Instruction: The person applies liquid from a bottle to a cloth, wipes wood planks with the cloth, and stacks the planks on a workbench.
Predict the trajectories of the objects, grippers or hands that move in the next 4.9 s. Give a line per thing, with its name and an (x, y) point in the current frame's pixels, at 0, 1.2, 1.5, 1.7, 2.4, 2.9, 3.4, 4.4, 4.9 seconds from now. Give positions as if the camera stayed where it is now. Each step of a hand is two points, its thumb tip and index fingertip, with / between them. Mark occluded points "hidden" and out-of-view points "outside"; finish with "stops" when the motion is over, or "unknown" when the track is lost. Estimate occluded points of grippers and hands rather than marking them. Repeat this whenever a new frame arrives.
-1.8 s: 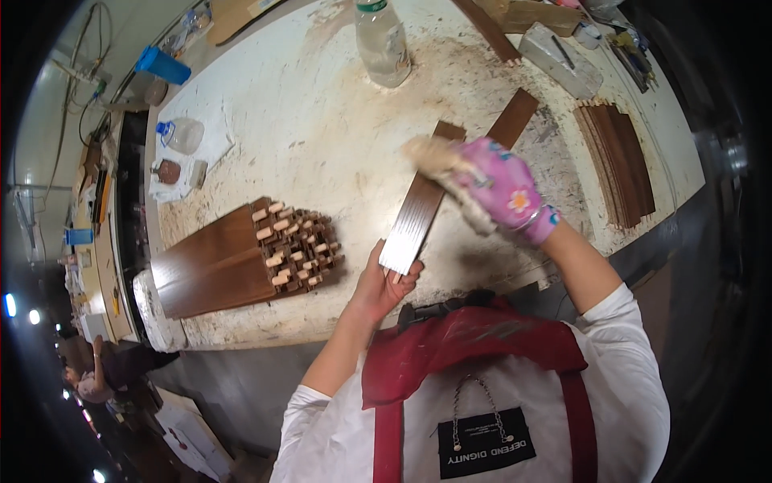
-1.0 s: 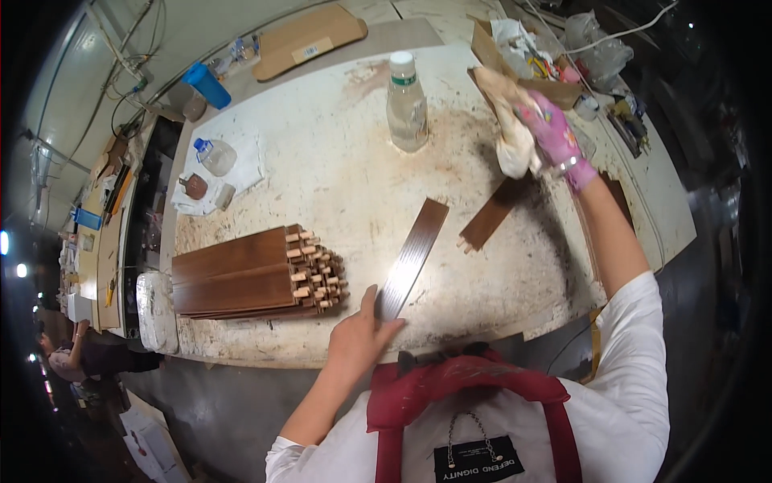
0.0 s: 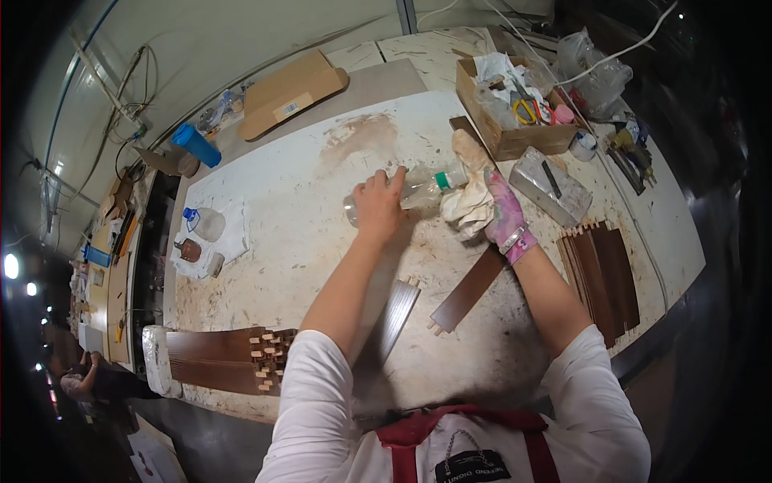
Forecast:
stained cream cloth: (468, 187) (405, 174) (428, 229) (456, 266) (400, 290) (372, 364) (380, 312) (353, 373) (356, 377)
clear bottle with white cap and green label: (408, 193) (327, 161) (323, 176) (325, 195) stops
brown wood plank with dowels: (393, 321) (393, 321) (393, 321) (393, 321) (377, 350) (389, 334) (387, 344) (388, 339) (386, 345)
left hand: (404, 207)/(400, 169) (346, 178)/(314, 159) (343, 193)/(311, 189) (381, 328)/(350, 300) (380, 391)/(342, 368) (384, 391)/(347, 367) (381, 395)/(351, 372) (366, 394)/(381, 394) (360, 392)/(377, 388)
right hand: (483, 169)/(471, 163) (429, 148)/(404, 151) (452, 205)/(425, 207) (477, 240)/(450, 245) (400, 296)/(403, 289) (377, 367)/(369, 357) (400, 308)/(397, 294) (367, 378)/(364, 372) (378, 383)/(367, 375)

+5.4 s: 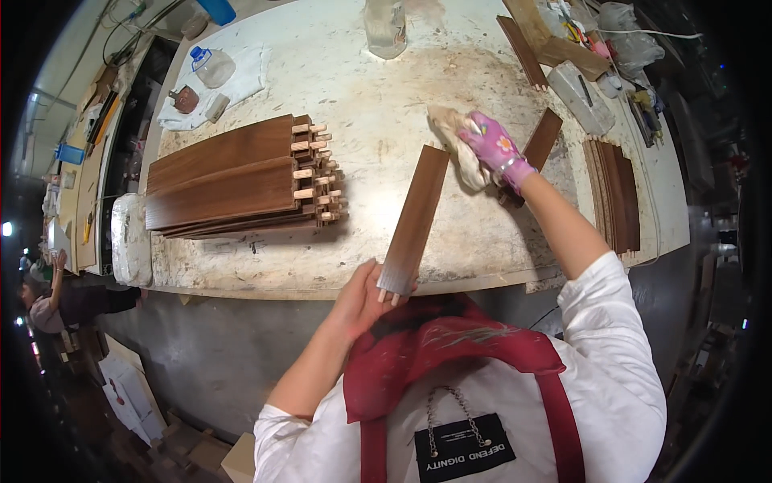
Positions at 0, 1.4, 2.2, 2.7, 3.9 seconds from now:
stained cream cloth: (457, 145) hidden (478, 191) stops
brown wood plank with dowels: (414, 221) (463, 221) (456, 210) (458, 206) (221, 189)
left hand: (368, 256)/(403, 261) (445, 210)/(444, 200) (289, 301)/(296, 306) (252, 320)/(249, 319) (201, 220)/(214, 160)
right hand: (459, 133)/(465, 127) (475, 158)/(475, 166) (488, 176)/(479, 151) (483, 131)/(469, 116) (494, 196)/(503, 162)

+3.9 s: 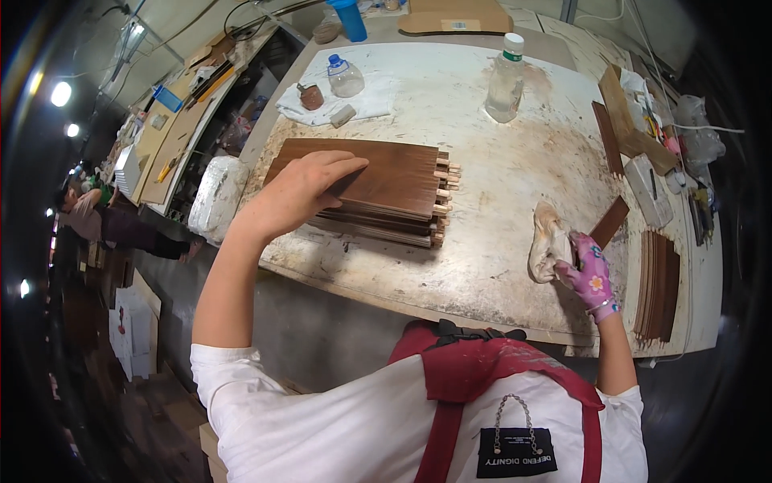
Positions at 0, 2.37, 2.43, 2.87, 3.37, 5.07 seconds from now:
stained cream cloth: (546, 242) (602, 229) (541, 236) (560, 214) (518, 235) (577, 256)
brown wood plank with dowels: (601, 233) (543, 248) (548, 245) (518, 259) (524, 255) (345, 123)
left hand: (332, 202)/(365, 159) (494, 268)/(508, 276) (490, 271)/(507, 279) (474, 274)/(494, 284) (467, 270)/(488, 282) (325, 145)/(349, 96)
right hand: (561, 262)/(575, 235) (598, 245)/(599, 222) (549, 267)/(546, 245) (557, 229)/(554, 214) (526, 269)/(516, 253) (590, 262)/(595, 237)

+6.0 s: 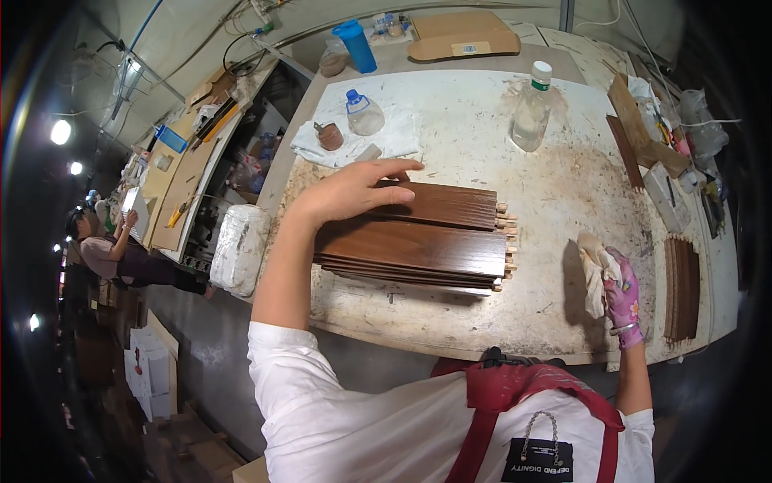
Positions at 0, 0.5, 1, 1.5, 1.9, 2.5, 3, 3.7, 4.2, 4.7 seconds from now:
stained cream cloth: (595, 273) (579, 278) (597, 295) (645, 369) (640, 346) (653, 317) (643, 261) (673, 270) (567, 293) (607, 298)
bundle of brown wood planks: (674, 290) (674, 290) (674, 290) (674, 290) (672, 288) (644, 259) (622, 217) stops
brown wood plank with dowels: hidden hidden hidden hidden hidden (626, 255) (611, 207) (606, 277) (603, 296) (596, 295)
left hand: (411, 205)/(414, 168) (395, 269)/(393, 182) (572, 343)/(574, 316) (663, 225)/(651, 219) (669, 245)/(659, 233) (622, 217)/(610, 213) (570, 206)/(555, 180) (570, 294)/(574, 261) (558, 311)/(568, 273) (558, 312)/(570, 271)
right hand: (606, 279)/(609, 251) (587, 284)/(592, 260) (605, 308)/(610, 283) (655, 368)/(658, 353) (650, 350)/(651, 340) (659, 311)/(655, 297) (653, 257)/(649, 245) (686, 270)/(688, 257) (569, 316)/(578, 295) (594, 309)/(605, 295)

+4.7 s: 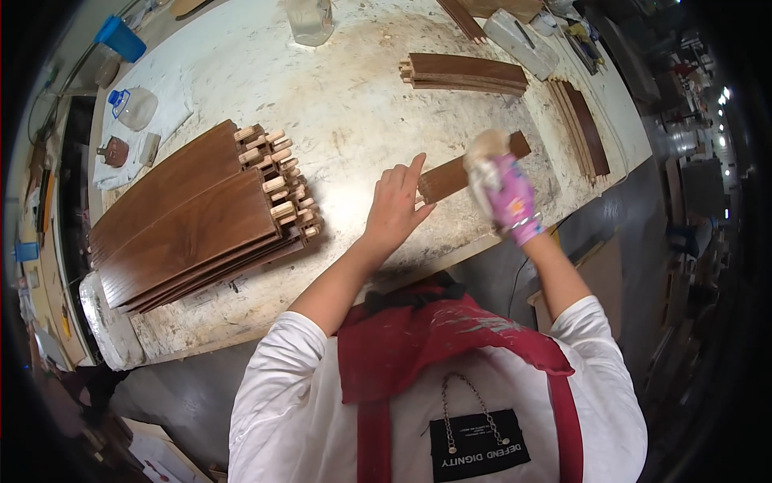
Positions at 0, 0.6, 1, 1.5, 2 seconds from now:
stained cream cloth: (484, 167) (474, 153) (545, 168) (527, 91) outside
clear bottle with white cap and green label: (309, 17) (309, 17) (309, 17) (309, 17) (300, 4)
brown wood plank with dowels: (468, 169) (464, 166) (480, 175) (484, 165) (484, 165)
left hand: (429, 205)/(422, 155) (423, 202)/(412, 150) (418, 215)/(410, 164) (350, 82)/(352, 83) (318, 14)/(257, 17)
right hand: (473, 184)/(480, 164) (467, 163)/(475, 152) (550, 151)/(550, 148) (548, 88)/(530, 74) outside

